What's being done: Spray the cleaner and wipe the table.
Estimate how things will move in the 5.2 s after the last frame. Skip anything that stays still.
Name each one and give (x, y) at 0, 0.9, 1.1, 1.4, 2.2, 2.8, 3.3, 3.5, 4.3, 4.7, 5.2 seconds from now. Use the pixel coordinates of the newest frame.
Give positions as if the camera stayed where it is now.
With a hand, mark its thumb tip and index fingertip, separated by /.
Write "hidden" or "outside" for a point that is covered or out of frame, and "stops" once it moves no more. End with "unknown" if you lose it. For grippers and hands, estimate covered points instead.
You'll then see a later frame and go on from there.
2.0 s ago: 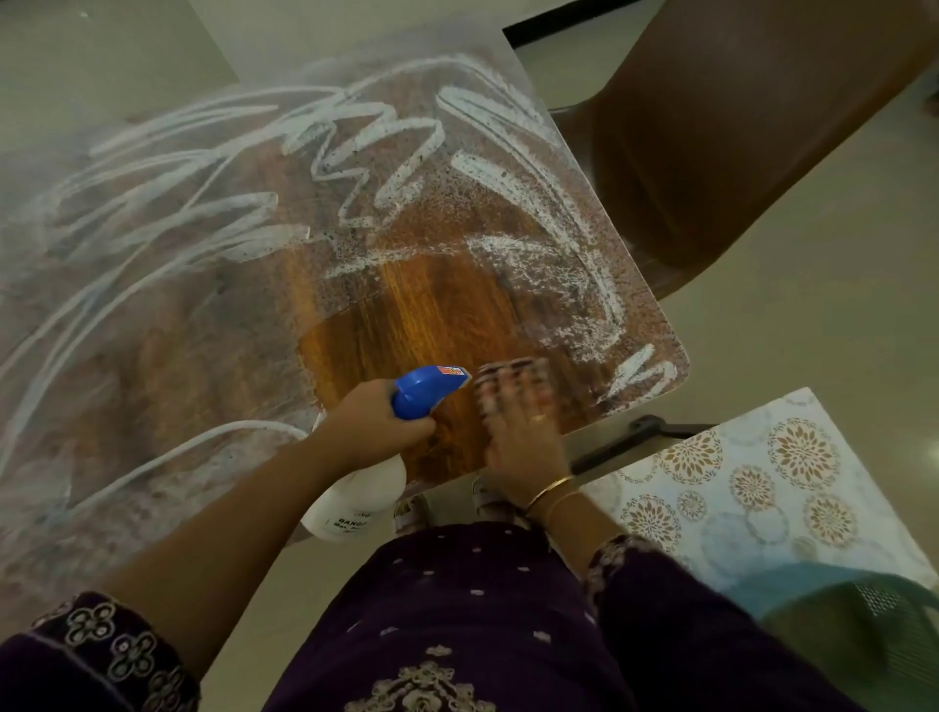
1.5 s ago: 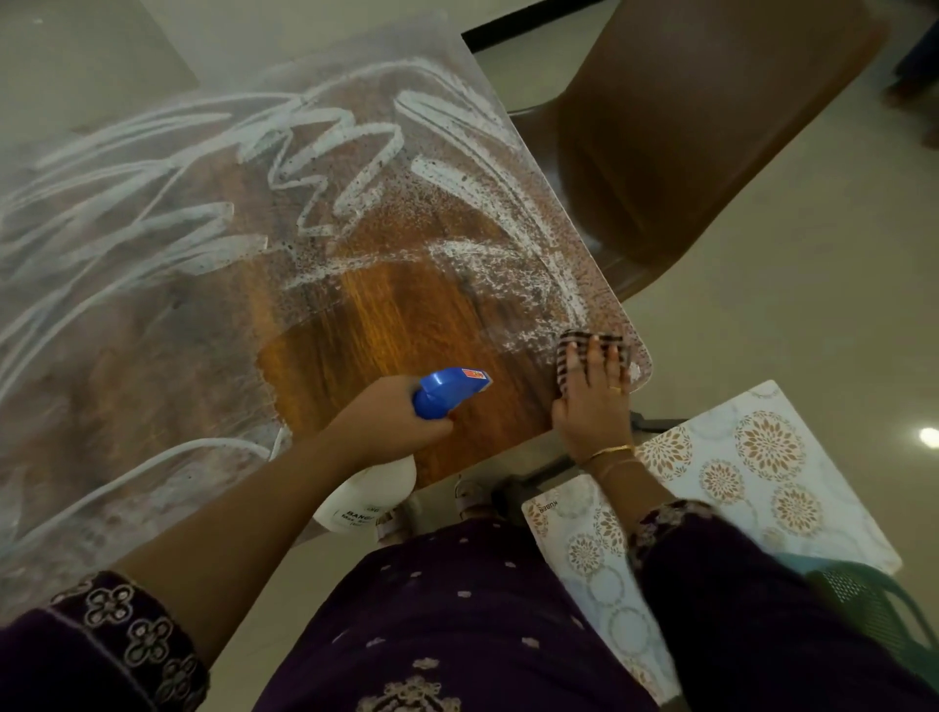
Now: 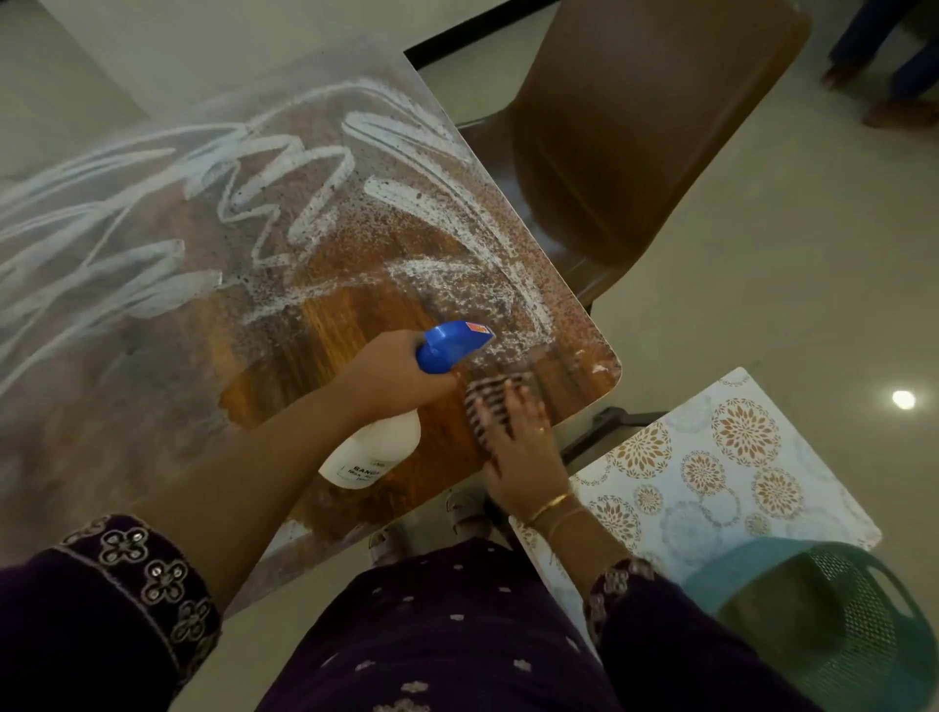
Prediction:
white spray bottle with blue nozzle: (390, 418) (371, 424) (363, 420) (327, 425) (366, 430) (349, 420) (317, 393) (281, 389) (250, 375) (269, 358) (294, 338)
checkered cleaning cloth: (500, 405) (541, 344) (436, 395) (557, 308) (596, 346) (458, 340) (458, 317) (388, 346) (466, 257) (370, 280) (460, 279)
left hand: (452, 372)/(425, 377) (433, 371)/(411, 380) (417, 366)/(394, 376) (378, 366)/(354, 377) (416, 376)/(394, 385) (396, 359)/(374, 370) (369, 336)/(343, 344) (333, 328)/(302, 337) (301, 317)/(268, 324) (321, 305)/(293, 307) (347, 285)/(321, 289)
right hand: (488, 461)/(482, 405) (519, 372)/(524, 317) (446, 451)/(413, 407) (545, 335)/(548, 288) (574, 379)/(589, 329) (464, 375)/(440, 327) (443, 352)/(441, 295) (404, 381)/(372, 337) (455, 282)/(460, 241) (373, 309)/(352, 280) (458, 313)/(447, 265)

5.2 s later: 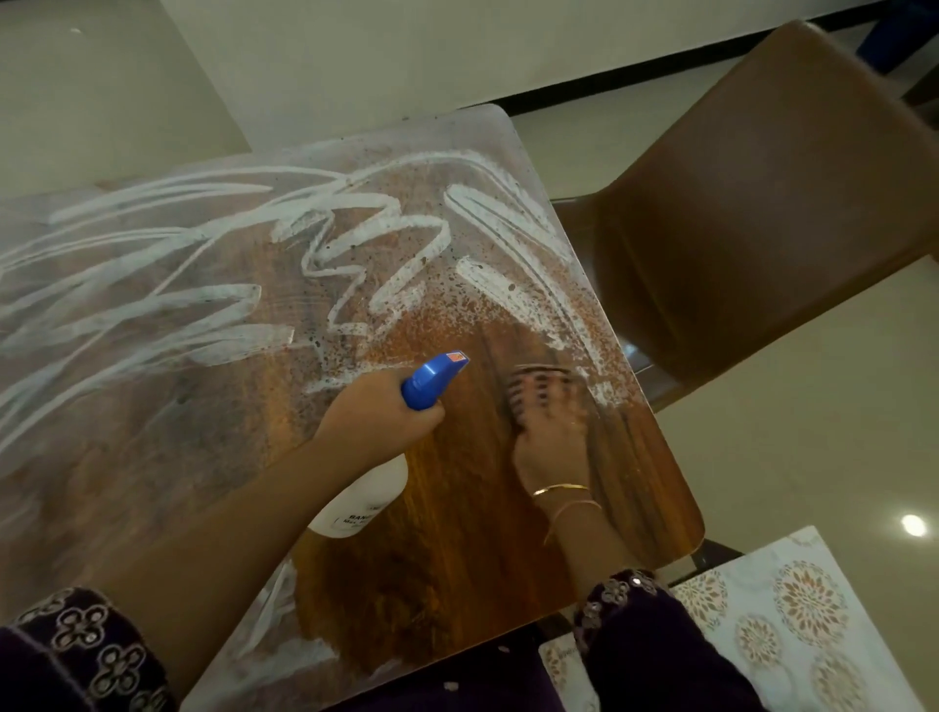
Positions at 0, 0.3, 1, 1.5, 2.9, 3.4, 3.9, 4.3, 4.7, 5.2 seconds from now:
white spray bottle with blue nozzle: (377, 457) (399, 450) (394, 435) (373, 438) (320, 438) (362, 359) (382, 323) (372, 318) (381, 310) (403, 301)
checkered cleaning cloth: (544, 393) (608, 362) (557, 304) (582, 320) (415, 339) (520, 292) (430, 285) (497, 248) (509, 231) (554, 244)
left hand: (441, 402)/(418, 410) (458, 397)/(438, 402) (451, 380)/(432, 385) (427, 385)/(407, 391) (365, 373)/(344, 382) (404, 303)/(380, 316) (418, 265)/(404, 276) (411, 262)/(398, 268) (419, 258)/(404, 263) (443, 251)/(424, 257)
right hand: (536, 430)/(533, 374) (572, 392)/(600, 341) (531, 323)/(545, 282) (566, 340)/(569, 301) (432, 362)/(402, 325) (509, 322)/(509, 276) (430, 324)/(407, 294) (486, 280)/(480, 232) (511, 257)/(500, 211) (546, 271)/(544, 224)

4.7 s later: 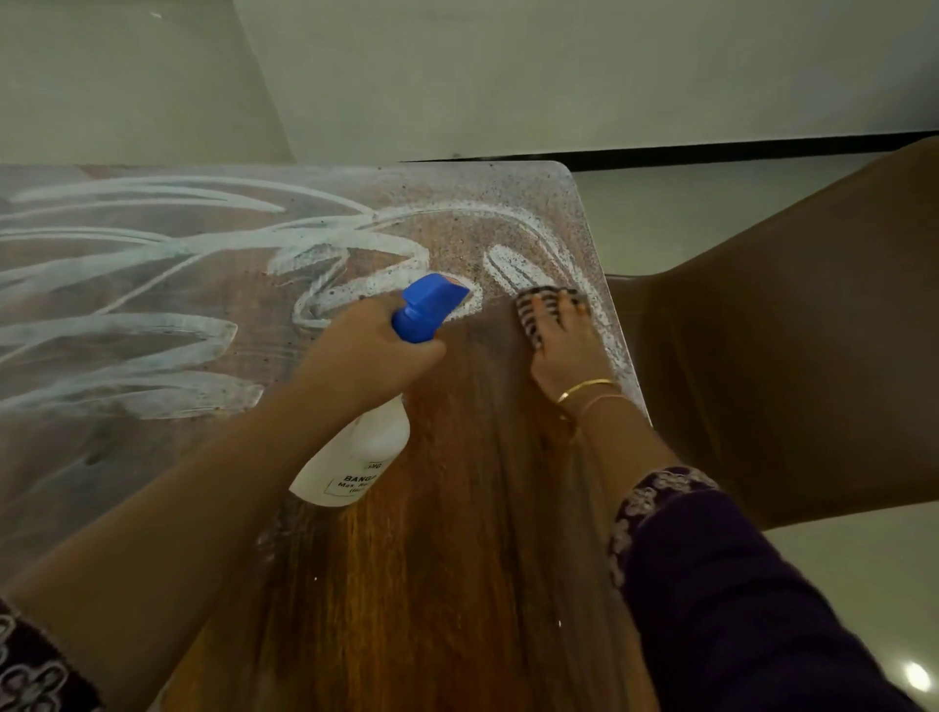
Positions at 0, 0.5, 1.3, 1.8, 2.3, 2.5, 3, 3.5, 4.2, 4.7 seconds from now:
white spray bottle with blue nozzle: (370, 402) (402, 391) (403, 295) (380, 227) (372, 225) (378, 210) (375, 199) (388, 189) (385, 173) (337, 184)
checkered cleaning cloth: (552, 313) (605, 340) (563, 287) (555, 254) (562, 234) (438, 246) (446, 223) (464, 204) (448, 182) (472, 161)
left hand: (435, 340)/(413, 346) (468, 334)/(442, 341) (487, 277)/(470, 272) (459, 196)/(454, 194) (445, 199)/(437, 196) (449, 182)/(438, 182) (444, 175)/(430, 170) (456, 166)/(445, 162) (447, 140)/(439, 136) (402, 150)/(394, 141)
right hand: (548, 344)/(546, 286) (589, 371)/(597, 312) (544, 314)/(550, 255) (533, 275)/(538, 234) (544, 251)/(548, 217) (443, 275)/(411, 233) (467, 241)/(438, 199) (474, 208)/(456, 197) (446, 179)/(440, 178) (464, 184)/(454, 150)

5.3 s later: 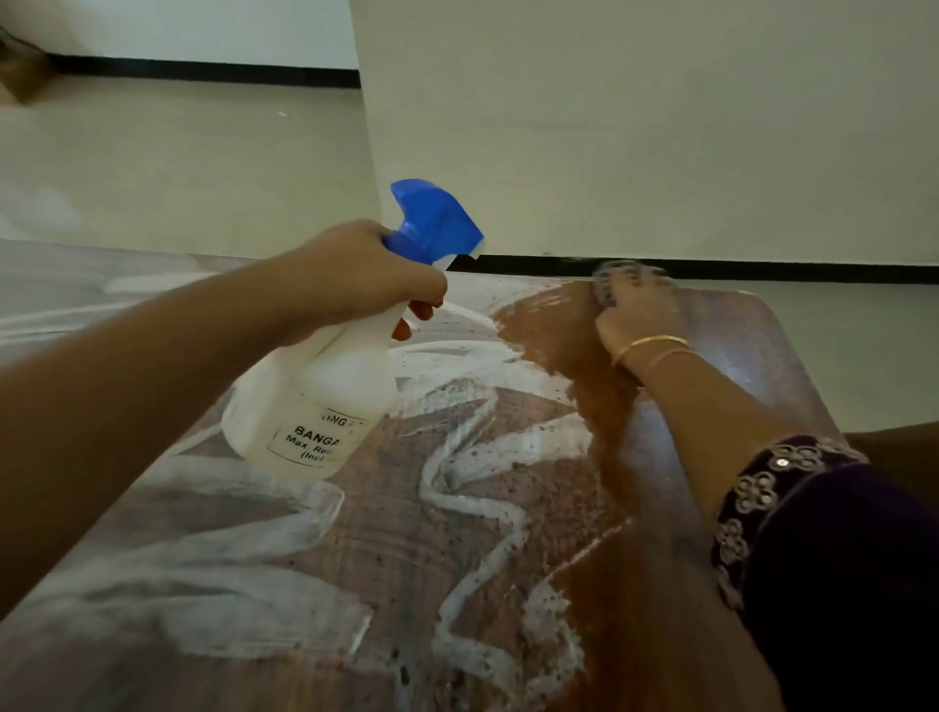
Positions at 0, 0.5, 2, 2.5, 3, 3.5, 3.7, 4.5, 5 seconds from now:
white spray bottle with blue nozzle: (343, 345) (276, 340) (196, 452) (217, 507) (93, 619) outside outside outside hidden
checkered cleaning cloth: (628, 285) (580, 275) (401, 351) (644, 392) (393, 467) (369, 559) (469, 519) (517, 708) outside
left hand: (443, 291)/(438, 295) (372, 281)/(364, 286) (321, 368)/(306, 368) (348, 416)/(331, 422) (278, 475)/(243, 459) (219, 566)/(179, 565) (233, 596)/(208, 570) outside outside
right hand: (609, 309)/(602, 277) (566, 296)/(572, 259) (389, 390)/(371, 330) (622, 429)/(633, 362) (422, 515)/(369, 437) (369, 645)/(336, 529) (486, 590)/(451, 490) outside/(505, 654) outside/(600, 668)

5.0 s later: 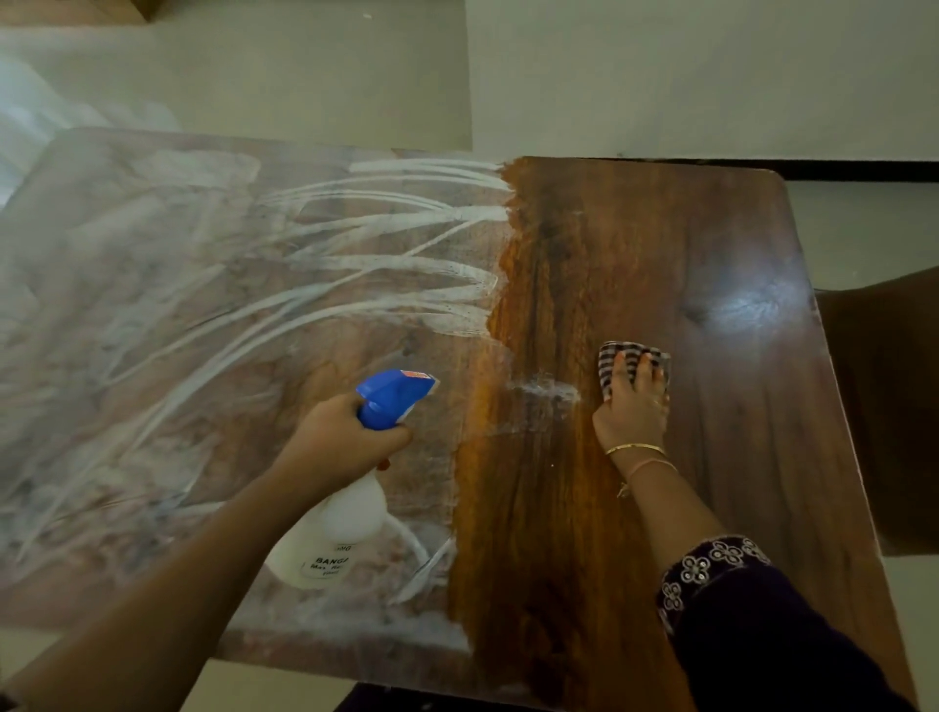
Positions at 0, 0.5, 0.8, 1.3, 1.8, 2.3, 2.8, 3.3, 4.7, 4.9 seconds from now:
white spray bottle with blue nozzle: (345, 490) (197, 480) (143, 505) (88, 566) (71, 617) outside outside outside outside outside
checkered cleaning cloth: (634, 371) (423, 398) (510, 429) (513, 490) (510, 561) (444, 612) (413, 639) (322, 639) (174, 557) (44, 565)
left hand: (402, 427)/(391, 433) (267, 425)/(265, 426) (207, 454)/(212, 444) (177, 510)/(172, 510) (165, 557)/(157, 559) (190, 667)/(185, 659) outside outside outside outside
right hand: (609, 396)/(626, 351) (421, 440)/(423, 381) (485, 458)/(511, 406) (481, 524)/(516, 472) (471, 593)/(512, 534) (431, 657)/(447, 586) (401, 693)/(410, 625) (314, 686)/(311, 607) (143, 602)/(176, 543) (29, 619)/(45, 544)

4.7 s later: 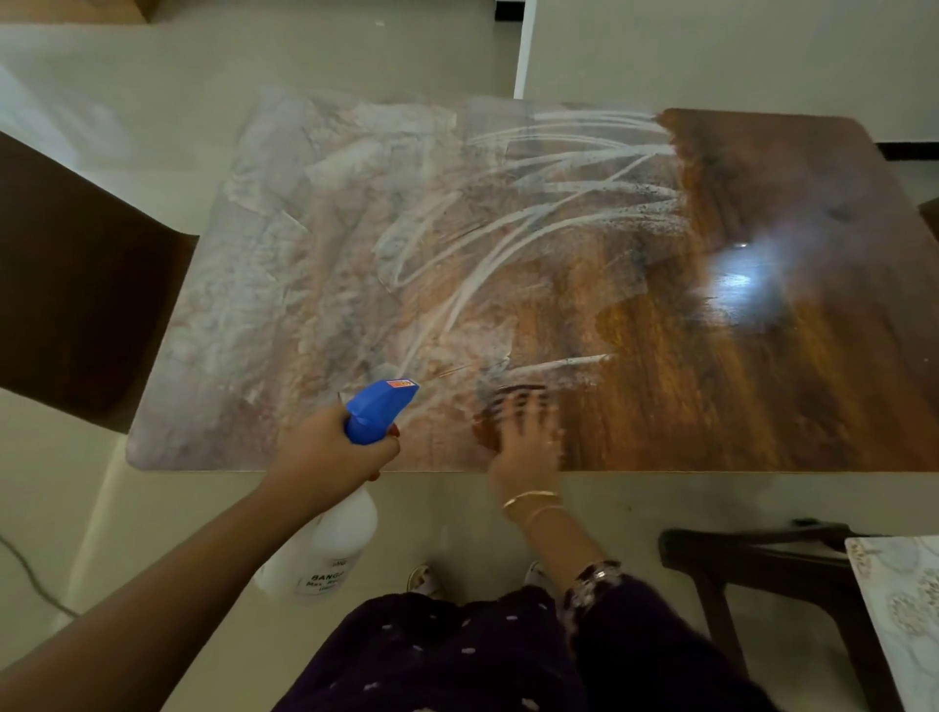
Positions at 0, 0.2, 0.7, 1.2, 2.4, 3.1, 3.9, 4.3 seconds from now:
white spray bottle with blue nozzle: (332, 496) (321, 485) (309, 493) (318, 461) (426, 359) (462, 317) (479, 294) (467, 266)
checkered cleaning cloth: (521, 410) (424, 420) (480, 382) (617, 343) (629, 281) (634, 257) (594, 254) (585, 255)
left hand: (394, 434)/(382, 438) (382, 422)/(367, 429) (371, 429)/(359, 436) (374, 396)/(355, 412) (470, 310)/(453, 322) (502, 270)/(487, 277) (509, 256)/(497, 260) (498, 223)/(484, 233)
right hand: (505, 447)/(512, 402) (431, 460)/(413, 407) (473, 415)/(468, 365) (596, 373)/(614, 331) (618, 310)/(624, 271) (620, 283)/(625, 245) (583, 282)/(586, 240) (572, 282)/(579, 241)

